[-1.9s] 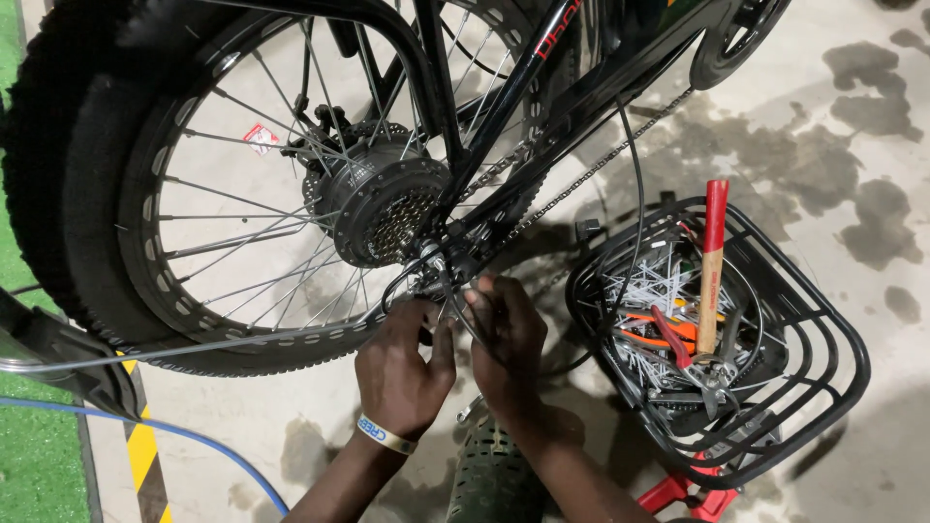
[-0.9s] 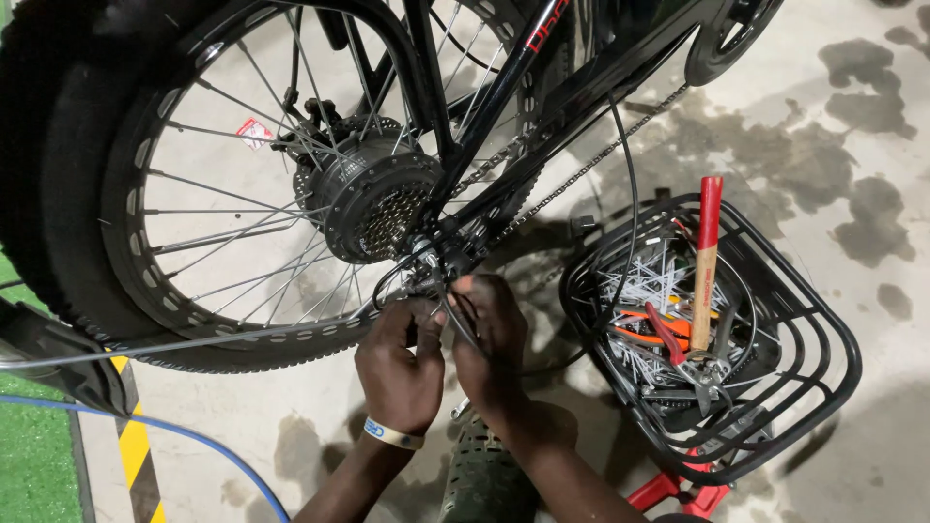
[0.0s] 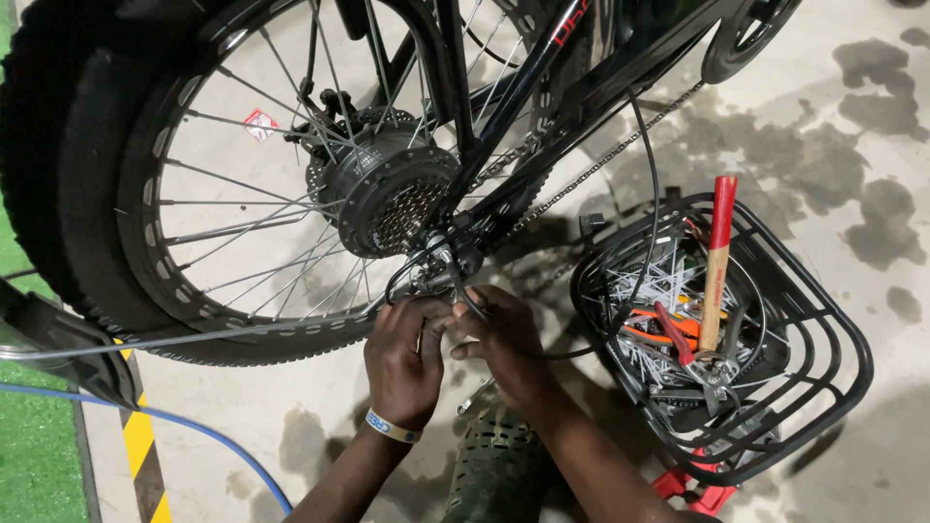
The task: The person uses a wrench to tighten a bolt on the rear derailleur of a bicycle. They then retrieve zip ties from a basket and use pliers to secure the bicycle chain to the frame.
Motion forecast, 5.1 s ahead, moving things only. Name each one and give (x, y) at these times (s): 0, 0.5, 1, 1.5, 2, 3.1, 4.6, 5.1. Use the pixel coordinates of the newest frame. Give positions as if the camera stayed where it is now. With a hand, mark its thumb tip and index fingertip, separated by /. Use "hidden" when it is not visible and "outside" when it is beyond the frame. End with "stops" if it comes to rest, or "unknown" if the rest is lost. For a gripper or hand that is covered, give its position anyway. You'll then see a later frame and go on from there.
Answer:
left hand: (439, 321)/(445, 313) (441, 320)/(452, 309) (439, 303)/(449, 305) (447, 307)/(461, 297) (438, 313)/(453, 299) (446, 300)/(451, 300) (448, 304)/(456, 309) (448, 307)/(456, 307)
right hand: (460, 310)/(455, 307) (454, 321)/(456, 307) (457, 322)/(459, 322) (462, 355)/(452, 351) (503, 315)/(491, 314) (455, 302)/(465, 292) (470, 295)/(476, 290) (461, 296)/(474, 293)

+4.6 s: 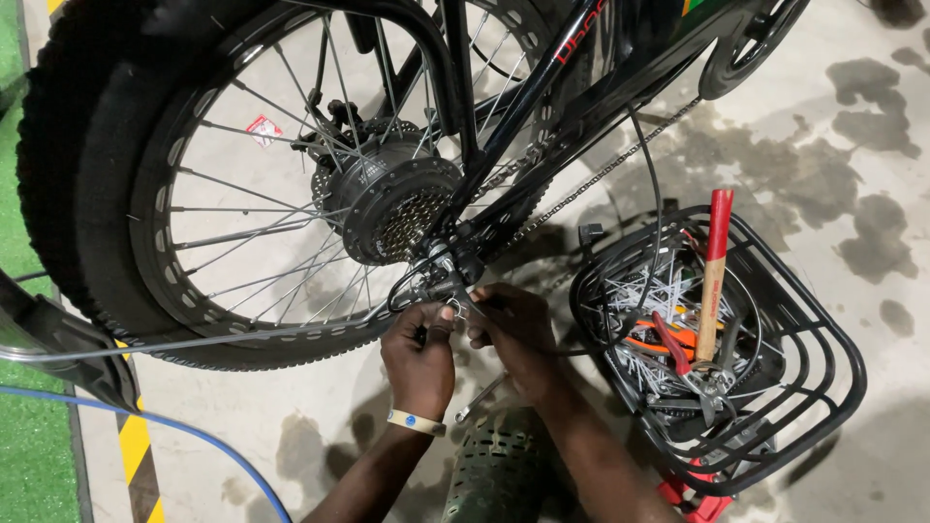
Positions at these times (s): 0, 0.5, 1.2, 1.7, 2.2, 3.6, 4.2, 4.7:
black wire basket of tools: (718, 350) (718, 350) (718, 350) (718, 350) (718, 350) (790, 348) (812, 354) (820, 351)
silver socket wrench: (480, 398) (480, 398) (480, 398) (588, 390) (695, 382) hidden hidden hidden
black gear cable: (636, 312) (636, 312) (636, 312) (636, 312) (636, 312) (636, 312) (583, 275) (575, 277)
left hand: (447, 311)/(455, 317) (447, 315)/(455, 315) (479, 378)/(475, 371) (509, 382)/(507, 374) (607, 382)/(601, 386) (713, 411)/(708, 340) (565, 304)/(570, 290) (561, 319)/(561, 303)
right hand: (468, 303)/(475, 298) (460, 304)/(472, 301) (499, 354)/(503, 339) (523, 371)/(522, 353) (729, 384)/(723, 401) (834, 349)/(878, 373) (684, 344)/(703, 292) (712, 345)/(700, 297)

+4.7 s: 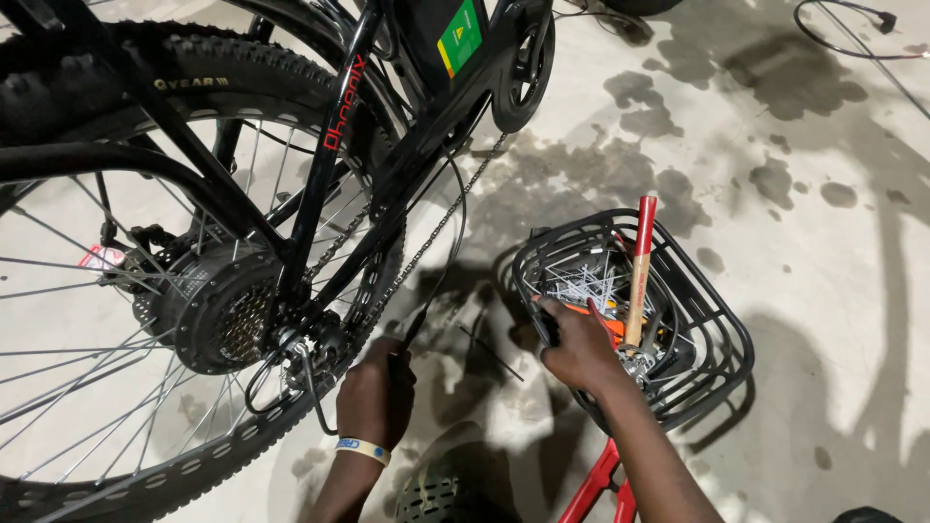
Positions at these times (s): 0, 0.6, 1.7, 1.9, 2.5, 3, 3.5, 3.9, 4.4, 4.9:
black wire basket of tools: (632, 323) (618, 318) (593, 260) (603, 238) (610, 222) (610, 212) (623, 234) (645, 261) (641, 267) (642, 273)
red-handled bolt cutters: (607, 482) (607, 482) (607, 482) (607, 482) (607, 482) (610, 406) (802, 302) (745, 234) (696, 204) (677, 222)
black gear cable: (417, 323) (430, 326) (441, 257) stops
left hand: (405, 369)/(403, 354) (442, 370)/(431, 329) (495, 256)/(515, 249) (524, 242)/(520, 236) (531, 222)/(521, 213) (538, 215)/(528, 185) (541, 206)/(549, 193) (562, 231)/(560, 219) (576, 245)/(566, 227) (569, 243)/(556, 236)
right hand: (551, 345)/(533, 304) (521, 328)/(526, 289) (642, 292)/(651, 269) (661, 275)/(664, 254) (681, 326)/(713, 315) (608, 375)/(659, 345) (783, 271)/(818, 228) (677, 229)/(676, 178) (641, 210)/(665, 155) (680, 260)/(695, 202)

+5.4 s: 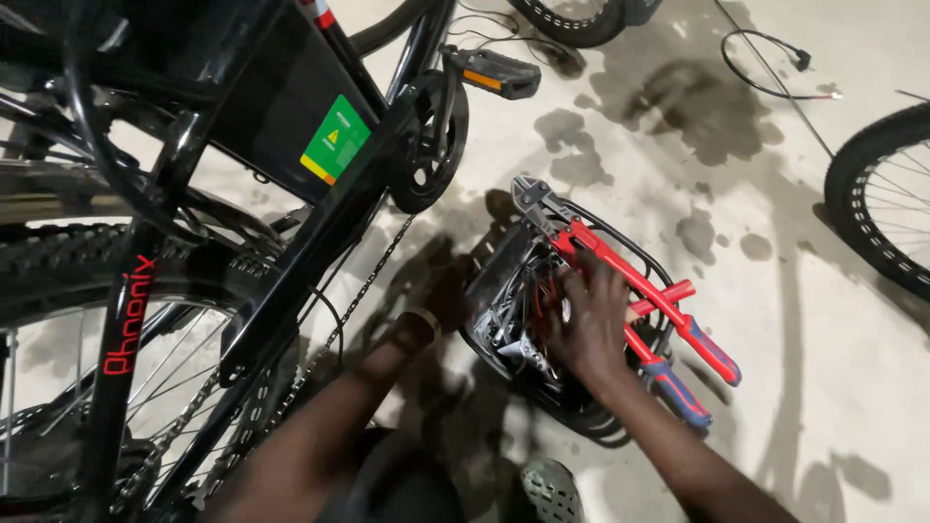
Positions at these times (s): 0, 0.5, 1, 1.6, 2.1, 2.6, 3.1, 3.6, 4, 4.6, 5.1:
white zip tie: hidden hidden hidden hidden hidden (319, 415) (349, 426) (294, 512) (296, 397) (288, 433) hidden
black gear cable: (340, 337) (340, 337) (340, 337) (340, 337) (339, 362) (318, 425) (324, 367) (314, 354) (317, 372) (298, 354) (303, 352)
left hand: (490, 289)/(482, 255) (449, 382)/(431, 348) (433, 381)/(421, 359) (347, 430)/(354, 407) (279, 505)/(271, 474) outside outside outside outside/(134, 509) outside/(140, 510) outside/(125, 500)
right hand: (554, 307)/(563, 270) (520, 284)/(533, 273) (526, 260)/(533, 261) (540, 250)/(549, 253) (483, 318)/(492, 314) (289, 436)/(318, 427) (324, 343)/(318, 353) (285, 425)/(272, 413) (242, 340)/(259, 350) (241, 416)/(244, 406) (229, 478)/(212, 504)

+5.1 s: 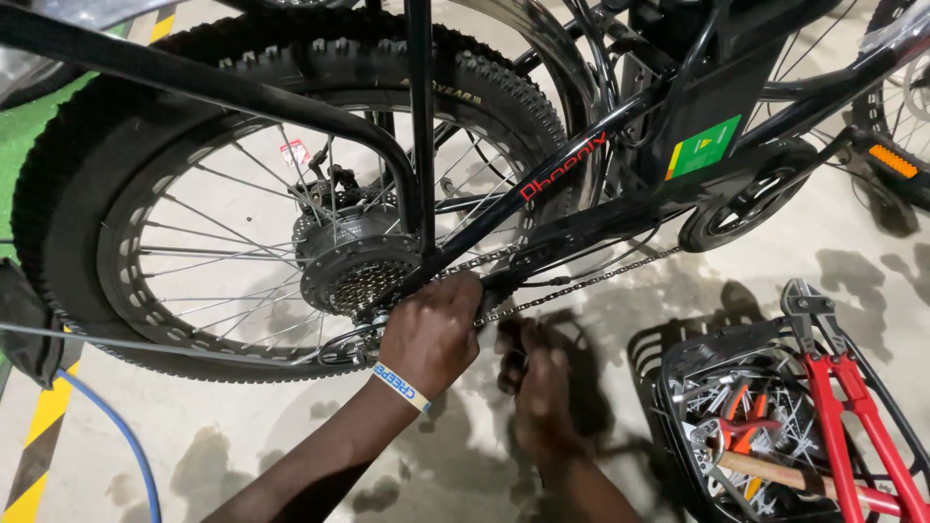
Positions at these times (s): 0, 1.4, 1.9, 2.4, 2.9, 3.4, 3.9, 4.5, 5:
black gear cable: (538, 285) (534, 292) (538, 285) (543, 284) (553, 279) stops
left hand: (452, 325)/(468, 293) (450, 313)/(473, 268) (454, 322)/(483, 266) (451, 323)/(483, 270) (460, 315)/(490, 273) (466, 318)/(496, 274) (477, 308)/(492, 271) (464, 320)/(484, 273) (464, 321)/(485, 272)
right hand: (534, 329)/(501, 338) (516, 331)/(514, 310) (516, 335)/(521, 313) (508, 333)/(511, 307) (492, 296)/(510, 305) (499, 292)/(504, 300) (497, 328)/(502, 318) (498, 333)/(500, 321) (519, 365)/(518, 340)

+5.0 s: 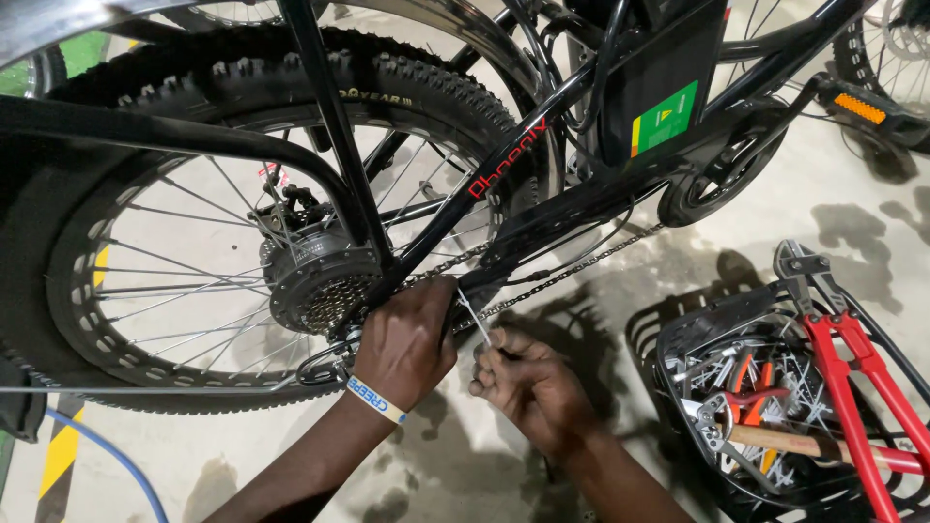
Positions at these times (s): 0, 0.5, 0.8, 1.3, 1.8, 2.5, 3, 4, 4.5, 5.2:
white zip tie: (474, 315) (461, 309) (469, 325) (464, 312) (467, 307) (468, 321) (476, 328) (460, 295) (491, 302) (502, 312)
black gear cable: (520, 280) (516, 284) (517, 283) (515, 284) (515, 282) (515, 286) (533, 279) (547, 269) (522, 276) (545, 274)
left hand: (433, 330)/(447, 278) (443, 325)/(451, 297) (442, 326)/(446, 299) (439, 323)/(444, 302) (442, 316)/(444, 300) (441, 317)/(447, 298) (438, 322)/(443, 307) (432, 331)/(440, 299) (442, 321)/(450, 291) (557, 405)/(554, 380)
right hand: (495, 368)/(491, 342) (464, 318)/(470, 315) (462, 317)/(457, 323) (470, 331)/(460, 327) (477, 333)/(475, 318) (478, 340)/(481, 316) (472, 311)/(480, 300) (479, 319)/(485, 289) (516, 328)/(526, 320) (744, 333)/(749, 331)

